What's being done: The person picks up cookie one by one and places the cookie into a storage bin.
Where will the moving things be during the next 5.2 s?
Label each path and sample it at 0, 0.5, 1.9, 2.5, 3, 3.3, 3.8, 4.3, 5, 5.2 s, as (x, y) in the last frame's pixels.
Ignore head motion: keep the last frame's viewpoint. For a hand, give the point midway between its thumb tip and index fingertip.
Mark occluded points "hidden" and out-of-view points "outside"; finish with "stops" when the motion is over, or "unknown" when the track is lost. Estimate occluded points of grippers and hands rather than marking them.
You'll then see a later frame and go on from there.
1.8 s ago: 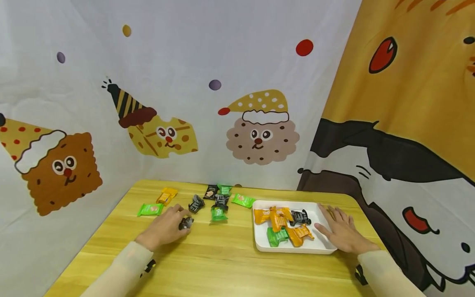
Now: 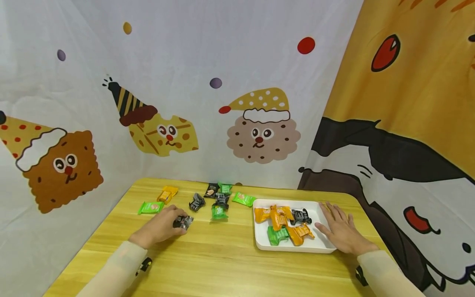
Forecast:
black cookie packet: (183, 222) (184, 224) (212, 220) (242, 220) (262, 223) (269, 228) (271, 235) (267, 236) stops
left hand: (188, 226) (188, 223) (215, 218) (246, 218) (265, 220) (273, 225) (276, 232) (272, 230) (227, 211) (211, 208)

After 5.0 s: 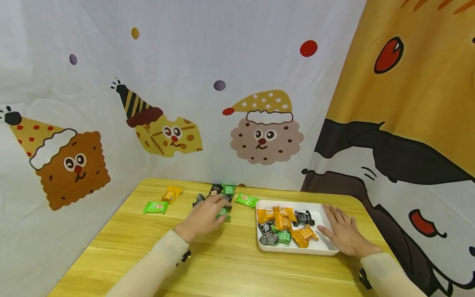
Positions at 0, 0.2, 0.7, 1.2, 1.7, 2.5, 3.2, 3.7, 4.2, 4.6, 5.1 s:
light green cookie packet: (156, 207) (156, 207) (156, 207) (156, 207) (159, 206) (161, 205) (161, 205) (161, 204) (166, 203) (174, 203) (186, 204)
left hand: (230, 211) (215, 208) (185, 206) (159, 204) (157, 207) (158, 206) (157, 206) (159, 205) (164, 204) (173, 203) (184, 204)

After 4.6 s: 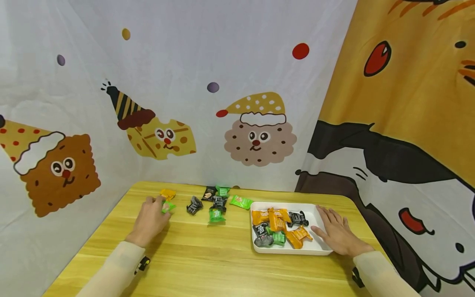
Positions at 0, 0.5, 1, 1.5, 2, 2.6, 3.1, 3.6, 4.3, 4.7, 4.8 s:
light green cookie packet: (168, 207) (179, 207) (194, 209) (213, 212) (233, 215) (260, 217) (279, 223) (298, 233) (300, 241) (295, 237) (295, 237)
left hand: (167, 207) (178, 208) (194, 210) (212, 211) (233, 214) (260, 217) (280, 222) (298, 232) (307, 235) (300, 233) (295, 231)

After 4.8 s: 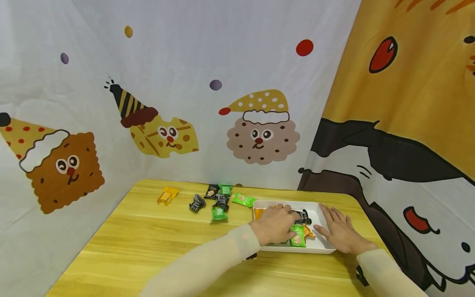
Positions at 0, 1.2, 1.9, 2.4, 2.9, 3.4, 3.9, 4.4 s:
left hand: (298, 229) (232, 204) (191, 191) (175, 194) (172, 199) (169, 200) stops

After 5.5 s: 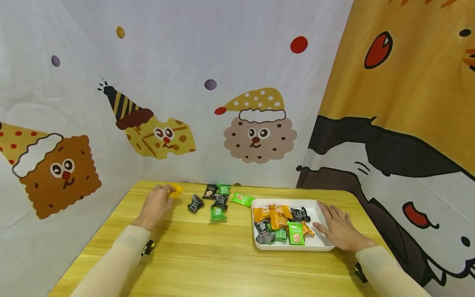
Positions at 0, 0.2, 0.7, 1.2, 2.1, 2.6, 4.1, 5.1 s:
yellow-orange cookie packet: (175, 191) (179, 189) (198, 189) (222, 194) (262, 206) (284, 213) (317, 237) (317, 237)
left hand: (173, 196) (179, 195) (197, 195) (221, 200) (259, 211) (280, 215) (317, 231) (276, 213)

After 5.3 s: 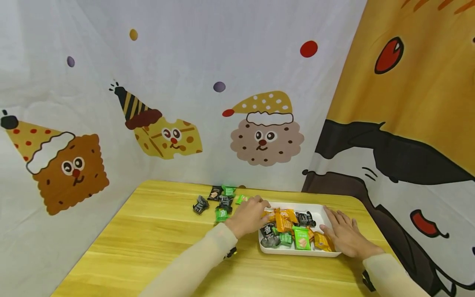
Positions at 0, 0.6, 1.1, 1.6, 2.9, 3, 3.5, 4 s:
dark green cookie packet: (221, 215) (221, 215) (221, 215) (224, 217) (225, 224) stops
left hand: (271, 213) (239, 211) (228, 216) (227, 218) (230, 224) stops

